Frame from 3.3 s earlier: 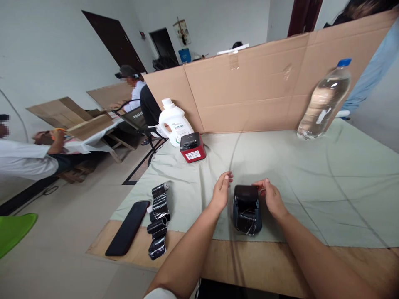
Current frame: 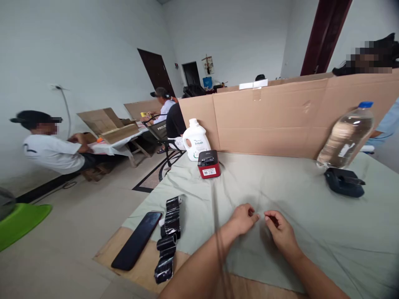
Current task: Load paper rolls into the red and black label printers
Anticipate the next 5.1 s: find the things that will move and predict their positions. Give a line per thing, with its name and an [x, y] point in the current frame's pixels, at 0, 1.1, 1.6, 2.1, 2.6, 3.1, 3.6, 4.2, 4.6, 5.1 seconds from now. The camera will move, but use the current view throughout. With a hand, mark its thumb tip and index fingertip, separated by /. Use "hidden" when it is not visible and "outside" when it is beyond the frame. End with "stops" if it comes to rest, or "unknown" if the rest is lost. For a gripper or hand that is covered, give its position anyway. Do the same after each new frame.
red label printer with black lid: [209, 165] [232, 173] [276, 222] [276, 224] [275, 222] [274, 224] stops
black paper roll with trailing strip: hidden hidden hidden hidden [288, 233] [288, 233] [288, 233] [285, 220] [291, 222] [202, 218]
left hand: [263, 216]/[256, 213] [237, 174]/[227, 168] [296, 255]/[276, 225] [262, 211]/[259, 195] [256, 225]/[255, 196] [256, 225]/[252, 194] [256, 215]/[258, 198] [274, 221]/[275, 216] [282, 220]/[282, 208] [197, 203]/[196, 198]
right hand: [265, 217]/[264, 215] [276, 212]/[271, 210] [297, 208]/[283, 196] [293, 213]/[288, 196] [292, 226]/[284, 238] [291, 230]/[285, 225] [295, 206]/[286, 205] [295, 206]/[287, 207] [292, 207]/[285, 208] [291, 206]/[284, 207]

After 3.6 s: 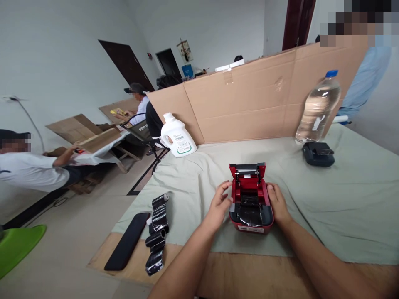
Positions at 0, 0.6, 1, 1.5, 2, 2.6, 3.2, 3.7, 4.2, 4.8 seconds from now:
black paper roll with trailing strip: [161, 203] [161, 203] [161, 203] [160, 204] [159, 205] [230, 222] [248, 203] [251, 214] stops
black paper roll with trailing strip: [250, 204] [253, 198] [251, 198] [181, 209] stops
left hand: [232, 200]/[234, 184] [252, 201]/[254, 197] [255, 200]/[255, 189] [181, 198]/[181, 193] [161, 204]/[163, 195] [228, 232]/[236, 218] [253, 204]/[253, 196] [243, 186]/[241, 174] [224, 204]/[234, 194] [227, 205]/[237, 203]
right hand: [270, 184]/[264, 185] [270, 185]/[265, 187] [267, 186]/[263, 188] [267, 186]/[263, 187] [267, 185]/[263, 187] [267, 185]/[262, 187] [267, 185]/[263, 187] [267, 184]/[262, 187] [278, 188]/[267, 181] [272, 196]/[261, 197]

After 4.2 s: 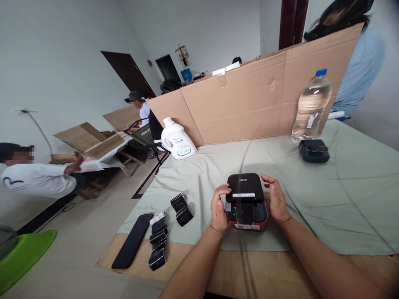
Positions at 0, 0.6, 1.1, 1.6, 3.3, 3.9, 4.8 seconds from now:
black label printer: [314, 151] [314, 151] [314, 151] [314, 151] [314, 151] [308, 148] [231, 196]
red label printer with black lid: [246, 201] [248, 201] [247, 201] [254, 200] [187, 161] stops
left hand: [219, 201]/[230, 192] [223, 203]/[232, 201] [223, 202]/[227, 193] [235, 203]/[234, 183] [225, 190]/[227, 193] [233, 193]/[233, 194] [232, 200]/[222, 183]
right hand: [272, 185]/[262, 179] [265, 192]/[256, 194] [267, 191]/[259, 188] [269, 184]/[263, 185] [258, 216]/[255, 216] [298, 155]/[316, 147] [241, 210]/[242, 194]

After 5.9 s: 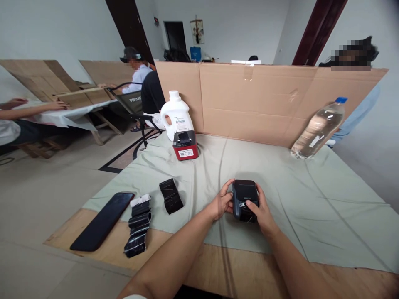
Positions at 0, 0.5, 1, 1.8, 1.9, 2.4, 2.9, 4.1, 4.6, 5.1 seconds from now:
black label printer: [245, 200] [245, 205] [244, 210] [242, 210] stops
glossy crinkled black paper roll: hidden [245, 206] [245, 206] [243, 208] [243, 207] [243, 208] [243, 208] [191, 206] [163, 207] [163, 207]
left hand: [236, 193]/[233, 180] [236, 196]/[235, 182] [237, 195]/[238, 189] [238, 203]/[246, 197] [238, 203]/[246, 197] [238, 205]/[247, 199] [239, 206]/[247, 203] [193, 201]/[194, 192] [149, 195]/[155, 187] [138, 202]/[140, 191]
right hand: [248, 199]/[256, 184] [257, 193]/[254, 187] [257, 191]/[256, 201] [252, 193]/[252, 203] [252, 193]/[252, 203] [251, 192]/[252, 203] [252, 192]/[253, 204] [252, 194]/[253, 204] [251, 195]/[250, 201] [250, 195]/[249, 200]

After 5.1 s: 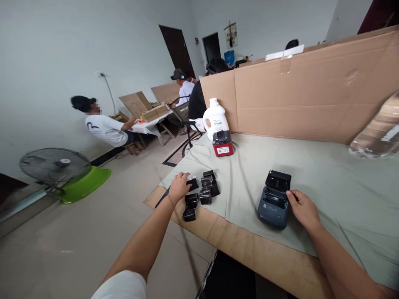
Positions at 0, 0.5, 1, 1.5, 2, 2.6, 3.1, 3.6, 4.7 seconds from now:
black paper roll with trailing strip: [210, 178] [210, 178] [212, 177] [213, 158] [278, 199] [277, 199] [273, 220] stops
left hand: [190, 184]/[190, 177] [195, 201]/[196, 195] [208, 176]/[212, 172] [214, 165]/[217, 159] [273, 201]/[277, 193] [275, 198]/[277, 190] [268, 182]/[266, 178] [267, 180]/[265, 180] [277, 196]/[272, 185]
right hand: [286, 191]/[286, 197] [286, 191]/[285, 197] [286, 192]/[285, 196] [286, 191]/[285, 196] [287, 191]/[284, 196] [288, 190]/[285, 196] [288, 189]/[285, 196] [290, 189]/[284, 194] [277, 195]/[281, 190]

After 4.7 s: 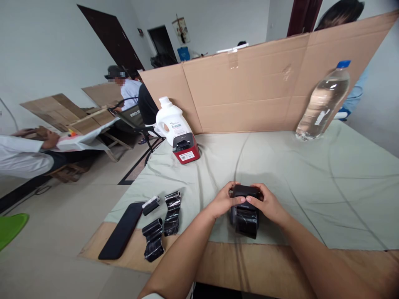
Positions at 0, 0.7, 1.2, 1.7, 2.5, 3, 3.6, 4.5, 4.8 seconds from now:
black label printer: [245, 209] [258, 177] [291, 165] [327, 152] stops
red label printer with black lid: [186, 149] [186, 149] [186, 149] [186, 149] [187, 148] [205, 154] [253, 195] stops
left hand: [246, 199]/[241, 185] [232, 180]/[229, 183] [235, 185]/[232, 187] [240, 195]/[242, 195] [197, 141]/[182, 142] [212, 151]/[199, 150] [274, 223]/[255, 210] [234, 204]/[236, 172] [234, 204]/[231, 169]
right hand: [247, 196]/[250, 187] [270, 174]/[265, 174] unknown

